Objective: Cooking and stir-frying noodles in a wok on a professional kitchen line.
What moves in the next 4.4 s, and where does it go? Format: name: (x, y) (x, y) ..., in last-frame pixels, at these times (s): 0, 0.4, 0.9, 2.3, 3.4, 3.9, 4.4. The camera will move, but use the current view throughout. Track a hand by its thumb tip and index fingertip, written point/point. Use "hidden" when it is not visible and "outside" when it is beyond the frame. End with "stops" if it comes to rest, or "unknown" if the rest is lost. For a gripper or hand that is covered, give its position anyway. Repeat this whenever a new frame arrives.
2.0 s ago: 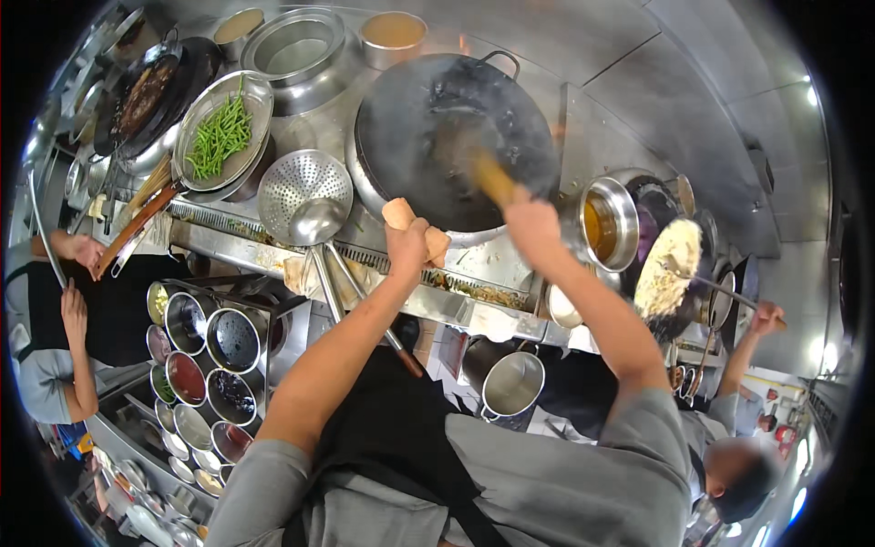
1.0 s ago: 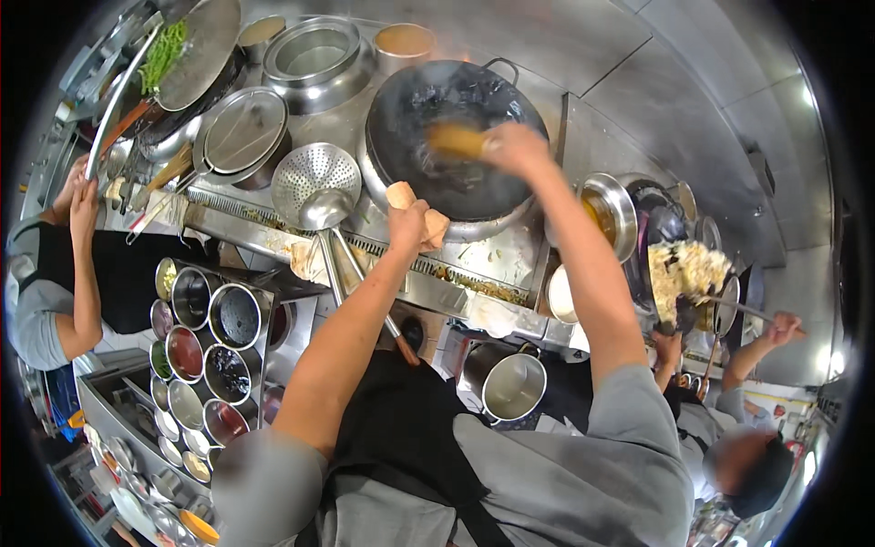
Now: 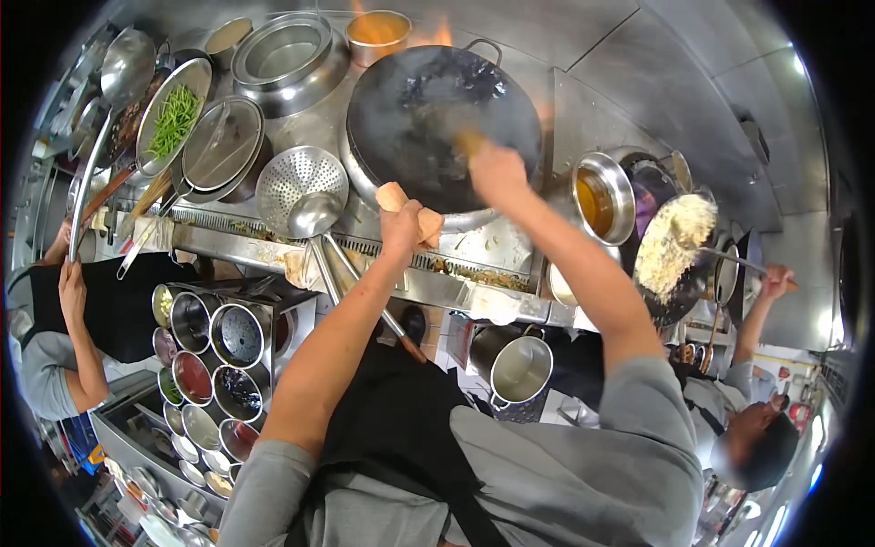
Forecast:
large black wok: (444, 130) (440, 135) (452, 150) (441, 137) (445, 122) stops
bamboo wok brush: (476, 149) (436, 159) (549, 234) (518, 252) stops
folded orange cloth: (409, 213) (399, 216) (384, 222) (370, 212) (258, 369) (229, 314) (279, 373)
long steel ladle with wooden grip: (347, 267) (347, 267) (347, 267) (347, 267) (315, 78) (376, 46) (323, 74)
left hand: (416, 206)/(410, 204) (405, 203)/(403, 203) (391, 213)/(370, 199) (376, 202)/(354, 201) (281, 389)/(277, 329) (231, 322)/(263, 286) (277, 372)/(299, 332)
right hand: (478, 163)/(480, 156) (474, 168)/(464, 153) (570, 260)/(565, 252) (431, 319)/(439, 303) (321, 81)/(309, 88) (364, 60)/(355, 64) (321, 117)/(329, 119)

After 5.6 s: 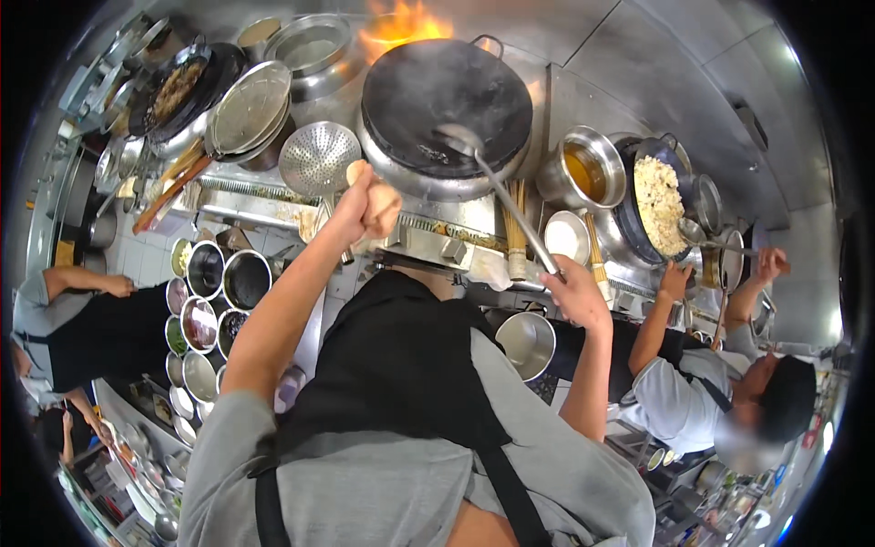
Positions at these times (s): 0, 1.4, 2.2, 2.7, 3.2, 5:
large black wok: (447, 109) (494, 99) (435, 106) (455, 106) (437, 116) (437, 116)
folded orange cloth: (375, 200) (429, 108) (352, 154) (373, 164) (317, 356) outside
long steel ladle with wooden grip: (500, 194) (498, 204) (499, 175) (474, 159) (366, 213) hidden
left hand: (371, 167)/(387, 181) (440, 125)/(414, 99) (365, 144)/(354, 145) (374, 148)/(380, 162) (319, 345)/(325, 333) unknown
right hand: (544, 278)/(548, 265) (506, 312)/(509, 295) (493, 262)/(497, 250) (473, 250)/(479, 244) (409, 283)/(412, 270) unknown

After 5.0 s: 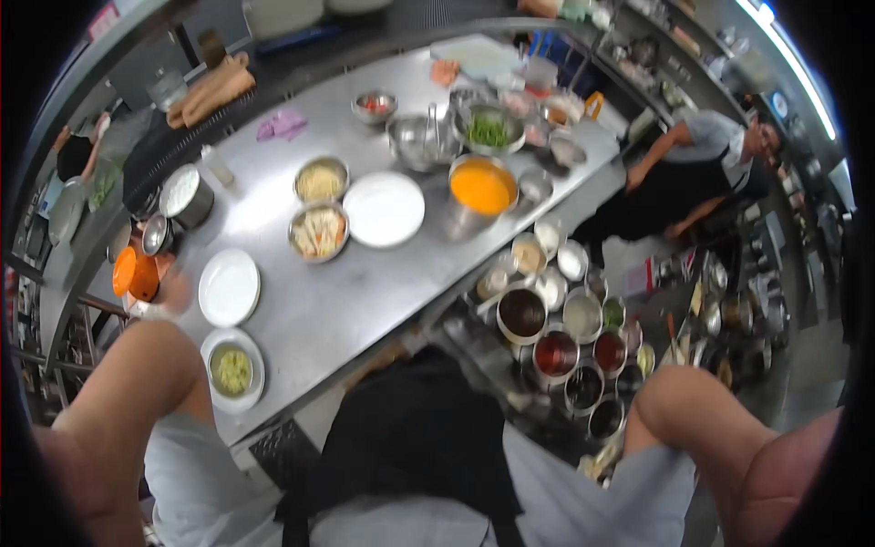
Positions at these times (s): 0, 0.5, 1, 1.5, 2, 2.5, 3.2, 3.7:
folded orange cloth: (212, 92) (212, 92) (212, 92) (372, 220) (498, 323) (570, 442) (465, 385) (392, 389)

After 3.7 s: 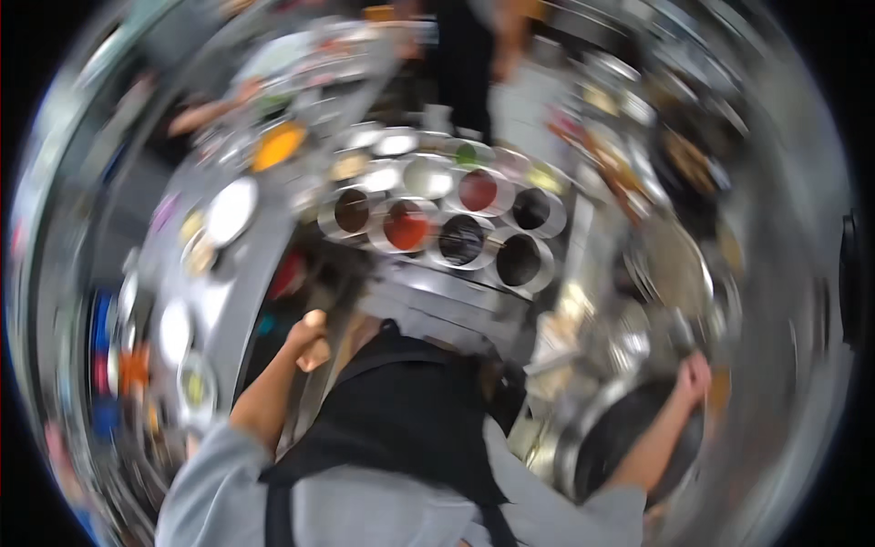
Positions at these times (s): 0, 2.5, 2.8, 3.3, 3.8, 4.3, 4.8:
folded orange cloth: (314, 339) (505, 387) (364, 314) (281, 296) (282, 342) (464, 332) (355, 310)
left hand: (330, 331)/(322, 328) (487, 403)/(509, 384) (382, 300)/(390, 302) (293, 283)/(305, 285) (275, 372)/(322, 369) (420, 337)/(445, 314) (385, 293)/(385, 296)
right hand: (702, 370)/(702, 379) (683, 354)/(679, 359) (694, 354)/(697, 352) (672, 443)/(672, 445) (605, 461)/(600, 467) (682, 357)/(680, 363) (697, 381)/(695, 387)

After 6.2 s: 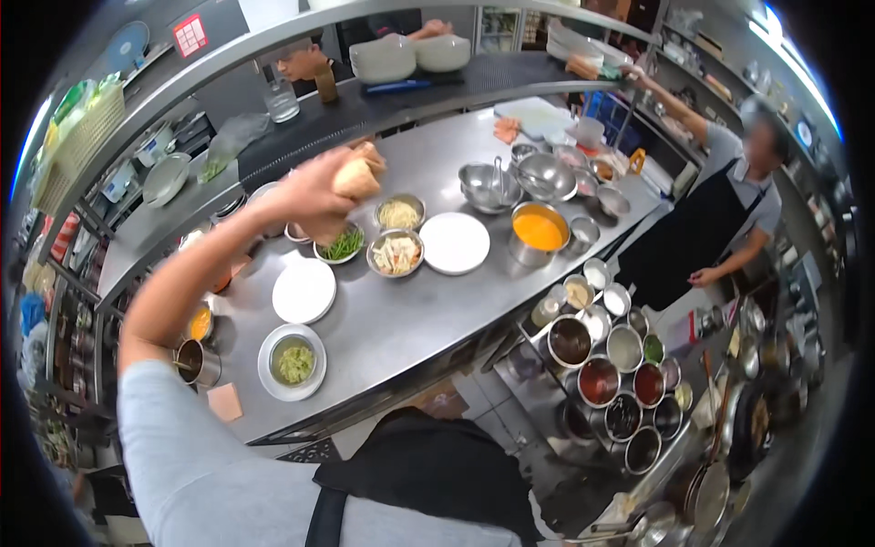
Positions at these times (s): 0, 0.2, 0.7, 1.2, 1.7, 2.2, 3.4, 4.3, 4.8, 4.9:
folded orange cloth: (355, 172) (318, 97) (324, 121) stops
steel bowl of sliced cabbage and carrot: (395, 254) (395, 254) (395, 254) (395, 254) (395, 254) (395, 254) (395, 254) (405, 272) (419, 293) (419, 293)
left hand: (357, 202)/(369, 164) (319, 130)/(308, 93) (431, 288)/(431, 271) (576, 463)/(575, 456) (585, 451)/(580, 446) (558, 450)/(549, 444) (425, 302)/(413, 286) (425, 310)/(413, 292) (422, 259)/(415, 255) (424, 262)/(418, 257)
right hand: (573, 523)/(582, 526) (573, 486)/(585, 481) (531, 427)/(532, 426) (536, 433)/(537, 438) (536, 424)/(545, 412) (525, 418)/(539, 404) (539, 431)/(538, 430) (536, 449)/(535, 450) stops

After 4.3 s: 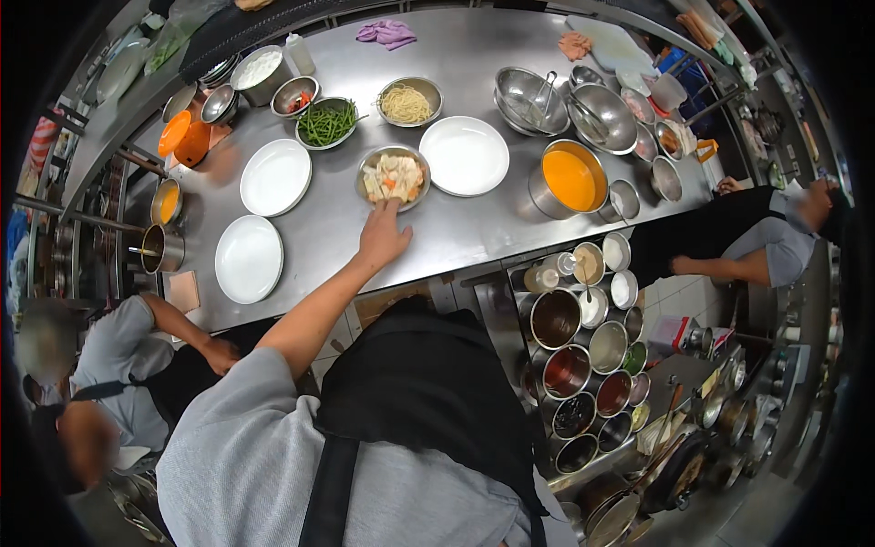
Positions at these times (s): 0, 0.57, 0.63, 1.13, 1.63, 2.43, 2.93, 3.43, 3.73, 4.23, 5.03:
long steel ladle with wooden grip: hidden hidden hidden hidden hidden (507, 510) (507, 510) (507, 510) (507, 510) (512, 525) outside
steel bowl of sliced cabbage and carrot: (392, 178) (402, 209) (402, 209) (402, 209) (402, 209) (402, 209) (402, 209) hidden hidden hidden hidden
round white plate: (463, 156) (462, 159) (470, 166) (484, 196) stops
steel bowl of noodles: (409, 103) (409, 103) (409, 103) (407, 99) (418, 144) (422, 149) (422, 149) hidden hidden hidden hidden
left hand: (407, 226)/(399, 201) (425, 157)/(419, 150) (427, 161)/(423, 153) (392, 114)/(394, 113) (391, 153)/(391, 156) (474, 487)/(474, 480) (493, 524)/(501, 520) (528, 495)/(536, 489) (537, 496)/(537, 487) (503, 501)/(506, 499) (541, 476)/(541, 472)
right hand: (485, 396)/(484, 395) (487, 400)/(485, 400) (485, 402)/(483, 401) (480, 412)/(477, 413) (489, 412)/(486, 411) (467, 419)/(464, 421) (448, 431)/(444, 431) (408, 443)/(404, 441) (414, 454)/(410, 448) (476, 501)/(475, 503) outside

